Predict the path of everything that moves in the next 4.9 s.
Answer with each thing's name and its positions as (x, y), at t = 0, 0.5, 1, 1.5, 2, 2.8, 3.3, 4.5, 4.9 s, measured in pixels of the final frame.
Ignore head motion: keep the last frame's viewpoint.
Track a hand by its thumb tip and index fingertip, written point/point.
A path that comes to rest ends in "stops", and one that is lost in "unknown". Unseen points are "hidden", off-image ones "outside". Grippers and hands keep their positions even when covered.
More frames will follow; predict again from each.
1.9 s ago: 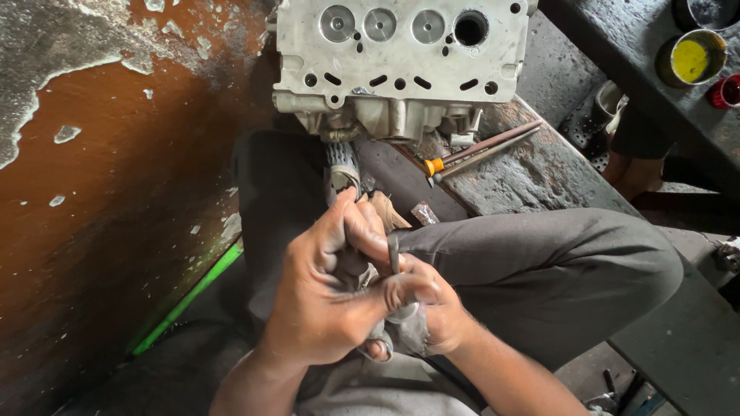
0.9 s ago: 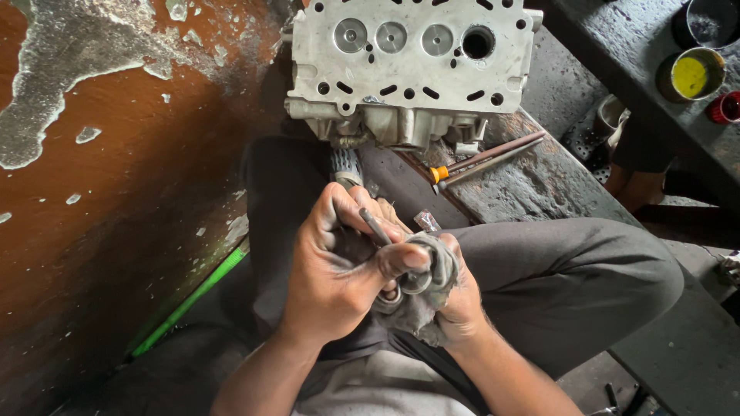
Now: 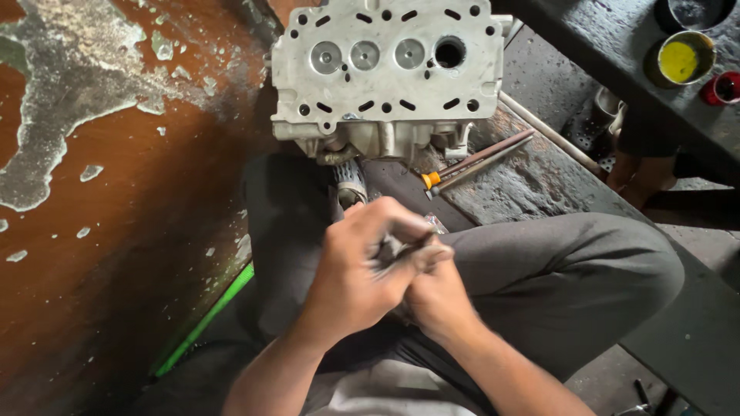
grey cloth rag: (405, 303) (401, 280) (390, 296) (359, 303) (526, 244) (515, 92) (545, 70) (470, 96) (438, 297)
metal engine valve: (414, 247) (450, 217) (474, 198) stops
left hand: (440, 251)/(421, 234) (490, 201)/(486, 188) (463, 237)/(455, 202) (337, 243)/(330, 224) (467, 282)/(464, 265) (463, 242)/(477, 218) (471, 241)/(484, 222) (460, 254)/(476, 238) (431, 327)/(430, 277)
right hand: (391, 265)/(390, 236) (380, 300)/(366, 282) (393, 288)/(380, 270) (380, 304)/(368, 289) (550, 199)/(539, 161) (464, 74)/(478, 66) (447, 84)/(464, 78) (452, 35)/(463, 64) (450, 314)/(447, 261)

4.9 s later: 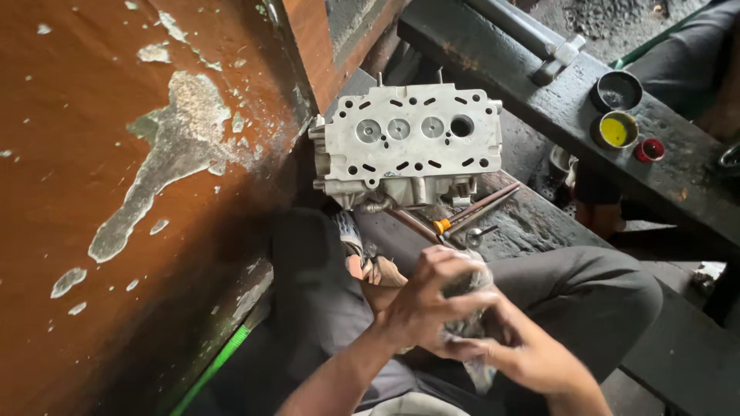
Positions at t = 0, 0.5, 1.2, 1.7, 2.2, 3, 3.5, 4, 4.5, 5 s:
grey cloth rag: (472, 312) (420, 311) (433, 275) (406, 296) (387, 270) (466, 248) (470, 136) (515, 142) (517, 147) (510, 151)
left hand: (479, 331)/(473, 290) (370, 229)/(371, 255) (401, 274)/(413, 258) (396, 286)/(400, 275) (381, 269)/(372, 248) (476, 330)/(469, 299) (466, 263)/(463, 247) (474, 252)/(472, 234) (475, 254)/(473, 236) (471, 254)/(469, 239)
right hand: (479, 331)/(466, 286) (510, 327)/(495, 290) (530, 302)/(508, 288) (445, 307)/(437, 266) (428, 340)/(423, 303) (485, 262)/(469, 235) (479, 140)/(464, 131) (469, 138)/(479, 141) (476, 142)/(484, 145) (470, 138)/(476, 145)

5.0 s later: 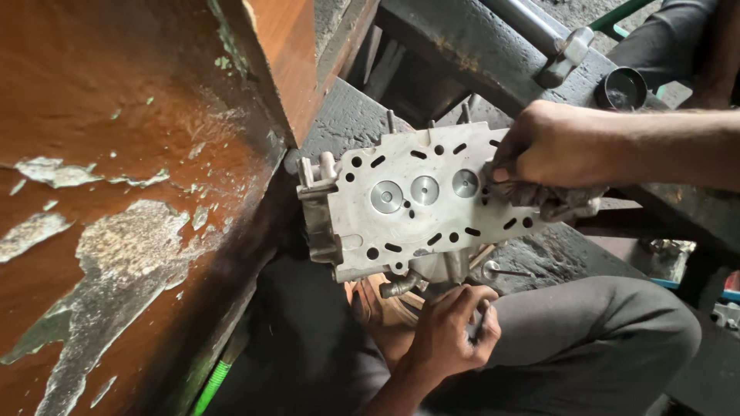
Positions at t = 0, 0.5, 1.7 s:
grey cloth rag: (549, 196) (558, 194) (400, 351)
left hand: (493, 312)/(491, 295) (478, 306)/(479, 292) (385, 361)/(387, 339)
right hand: (494, 174)/(501, 181) (501, 194)/(517, 187) (436, 364)/(430, 342)

